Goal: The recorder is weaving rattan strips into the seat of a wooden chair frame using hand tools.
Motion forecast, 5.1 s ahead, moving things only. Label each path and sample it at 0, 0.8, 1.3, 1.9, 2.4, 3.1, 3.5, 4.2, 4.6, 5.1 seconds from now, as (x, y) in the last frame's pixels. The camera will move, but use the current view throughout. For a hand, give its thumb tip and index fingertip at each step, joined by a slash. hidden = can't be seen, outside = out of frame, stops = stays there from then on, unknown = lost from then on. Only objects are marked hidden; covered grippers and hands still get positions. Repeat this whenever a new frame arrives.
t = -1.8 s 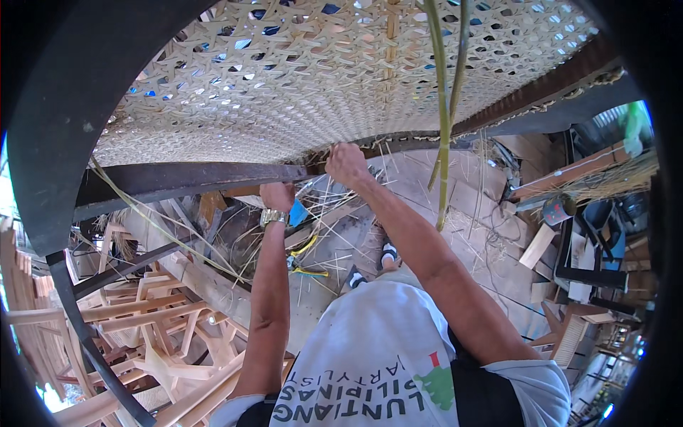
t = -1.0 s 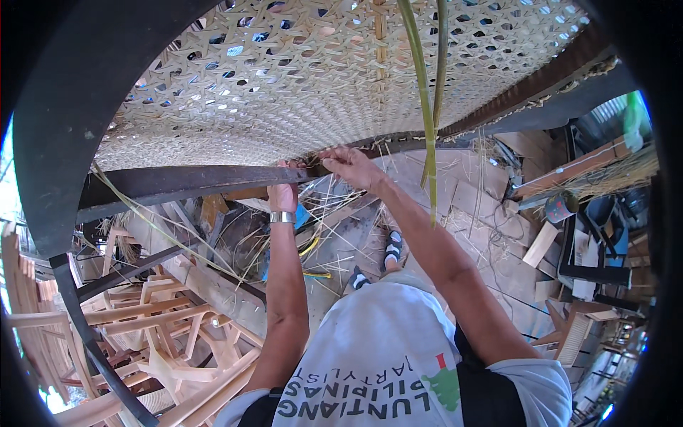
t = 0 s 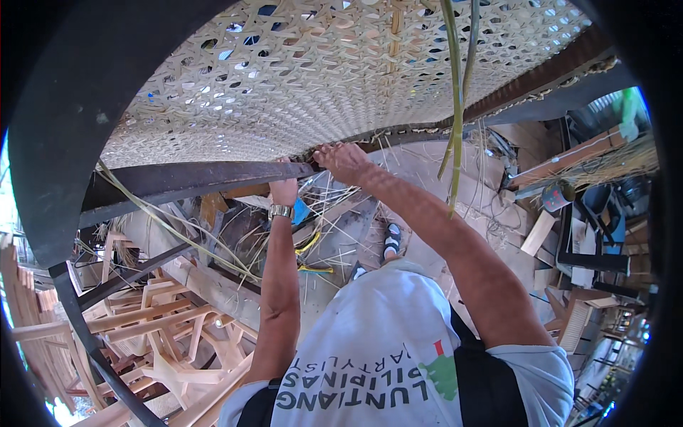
left hand: (268, 162)/(264, 164) (287, 173)/(282, 172) (290, 161)/(289, 160) (300, 150)/(300, 151) (295, 165)/(299, 164) (294, 160)/(296, 158) (293, 161)/(293, 160) (287, 157)/(294, 158) (283, 159)/(290, 160) (282, 157)/(287, 154)
right hand: (306, 164)/(297, 153) (318, 155)/(325, 150) (315, 156)/(321, 156) (323, 146)/(329, 146) (319, 157)/(325, 155) (324, 150)/(328, 151) (323, 156)/(324, 154) (308, 161)/(304, 153) (309, 165)/(303, 156) (311, 161)/(311, 151)

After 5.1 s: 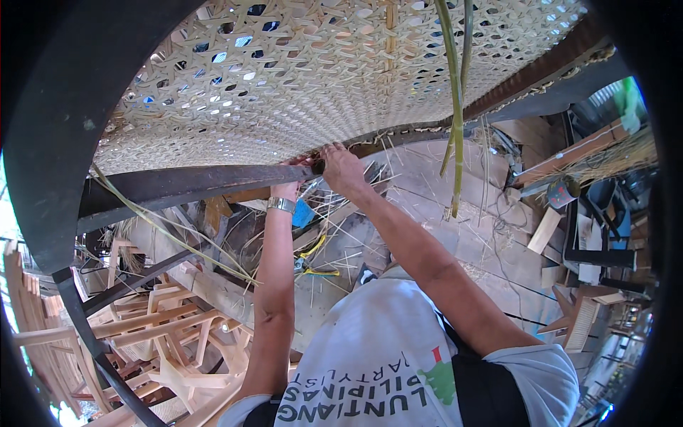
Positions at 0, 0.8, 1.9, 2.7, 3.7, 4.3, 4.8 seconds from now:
right hand: (307, 163)/(306, 153) (302, 160)/(303, 160) (297, 166)/(300, 161) (312, 166)/(306, 158) (303, 169)/(306, 163) (300, 165)/(303, 159) (296, 168)/(298, 168)

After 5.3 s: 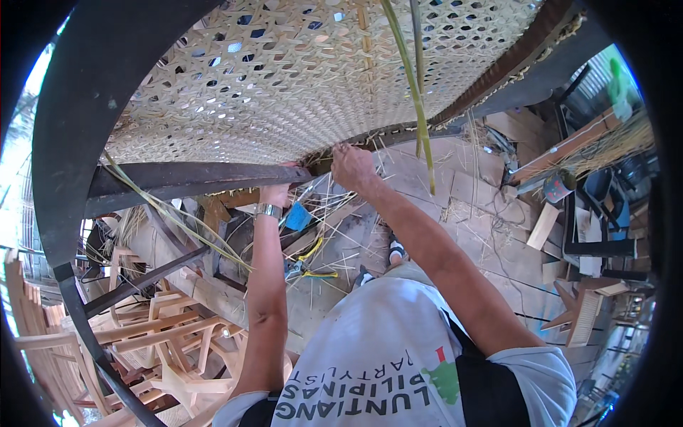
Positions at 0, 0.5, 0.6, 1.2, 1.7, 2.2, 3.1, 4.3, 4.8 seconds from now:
left hand: (272, 170)/(274, 166) (278, 180)/(277, 173) (273, 184)/(271, 179) (263, 167)/(272, 172) (279, 167)/(279, 162) (280, 172)/(280, 164) (283, 176)/(279, 175) (274, 188)/(277, 182) (282, 192)/(277, 189)
right hand: (320, 160)/(320, 147) (326, 158)/(331, 149) (322, 163)/(327, 154) (306, 172)/(307, 169) (306, 171)/(310, 171) (304, 170)/(309, 174) (312, 168)/(308, 155) (298, 176)/(305, 172) (309, 176)/(314, 169)

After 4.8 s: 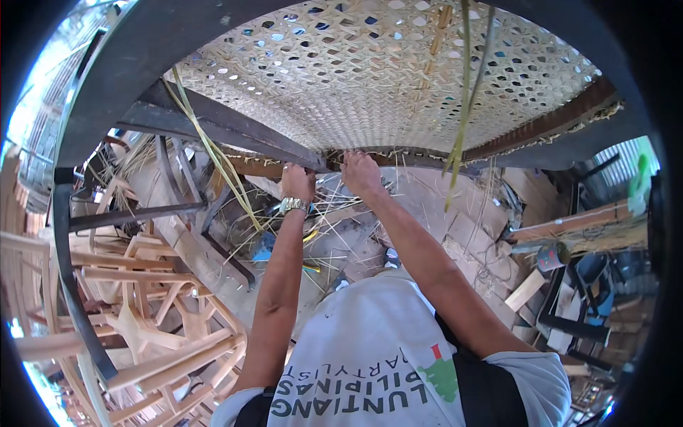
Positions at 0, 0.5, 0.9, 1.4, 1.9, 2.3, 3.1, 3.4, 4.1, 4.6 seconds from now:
yellow and green cutting pliers: (308, 254) (308, 254) (308, 254) (308, 254) (308, 254) (308, 254) (308, 254) (289, 245) (363, 211) (354, 178)
left hand: (290, 176)/(287, 172) (282, 171)/(287, 178) (290, 151)/(297, 151) (288, 155)/(288, 155) (276, 154)/(280, 152) (286, 171)/(289, 166) (212, 266)/(221, 266) (264, 306)/(270, 307) (272, 178)/(265, 176) (280, 172)/(279, 173)
right hand: (321, 169)/(327, 164) (323, 172)/(328, 172) (322, 164)/(329, 161) (310, 159)/(316, 161) (311, 156)/(315, 156) (305, 165)/(310, 165) (285, 284)/(272, 258) (280, 266)/(268, 243) (340, 242)/(339, 216) (336, 203)/(344, 174)

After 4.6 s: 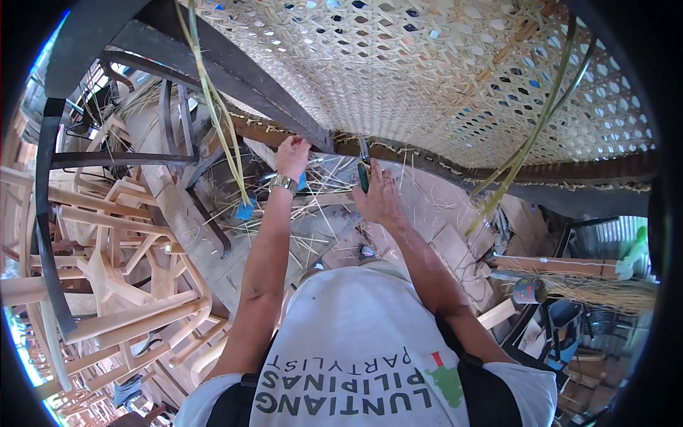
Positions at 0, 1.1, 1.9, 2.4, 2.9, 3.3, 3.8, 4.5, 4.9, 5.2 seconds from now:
yellow and green cutting pliers: (363, 168) (348, 169) (367, 164) (369, 165) (370, 169) (364, 162) (379, 187) (376, 243) (371, 239) (378, 237)
left hand: (287, 143)/(285, 144) (278, 138)/(274, 131) (303, 128)/(308, 129) (304, 125)/(307, 129) (305, 125)/(302, 128) (300, 125)/(302, 128) (245, 161)/(231, 158) (341, 165)/(332, 138) (348, 167)/(338, 136) (341, 170)/(334, 141)
right hand: (338, 189)/(354, 161) (327, 189)/(335, 176) (357, 152)/(339, 166) (362, 154)/(342, 164) (359, 154)/(342, 173) (354, 151)/(336, 162) (366, 188)/(355, 199) (355, 252)/(358, 252) (350, 247)/(352, 237) (360, 243)/(359, 237)

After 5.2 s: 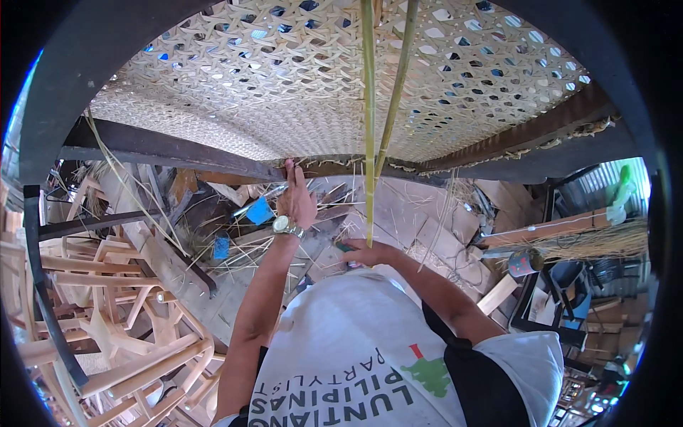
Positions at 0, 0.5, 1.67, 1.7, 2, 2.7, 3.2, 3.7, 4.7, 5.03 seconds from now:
yellow and green cutting pliers: (346, 248) (271, 268) (249, 261) stops
blue sanding pad: (259, 211) (259, 211) (259, 211) (259, 211) (259, 211) (259, 211) (259, 211) (259, 211) (361, 220) (362, 164)
left hand: (290, 193)/(277, 168) (247, 261)/(240, 251) (242, 288)/(242, 286) (243, 292)/(243, 289) (242, 292)/(242, 289) (235, 296)/(234, 294) (236, 290)/(235, 288) (231, 293)/(230, 290) (274, 218)/(287, 220) (326, 175)/(337, 186)
right hand: (322, 260)/(323, 253) (255, 281)/(244, 260) (269, 188)/(270, 174) (269, 194)/(269, 178) (267, 201)/(269, 176) (262, 172)/(267, 166) (275, 186)/(281, 183) (263, 232)/(265, 225) (331, 235)/(326, 208) (341, 181)/(329, 159)

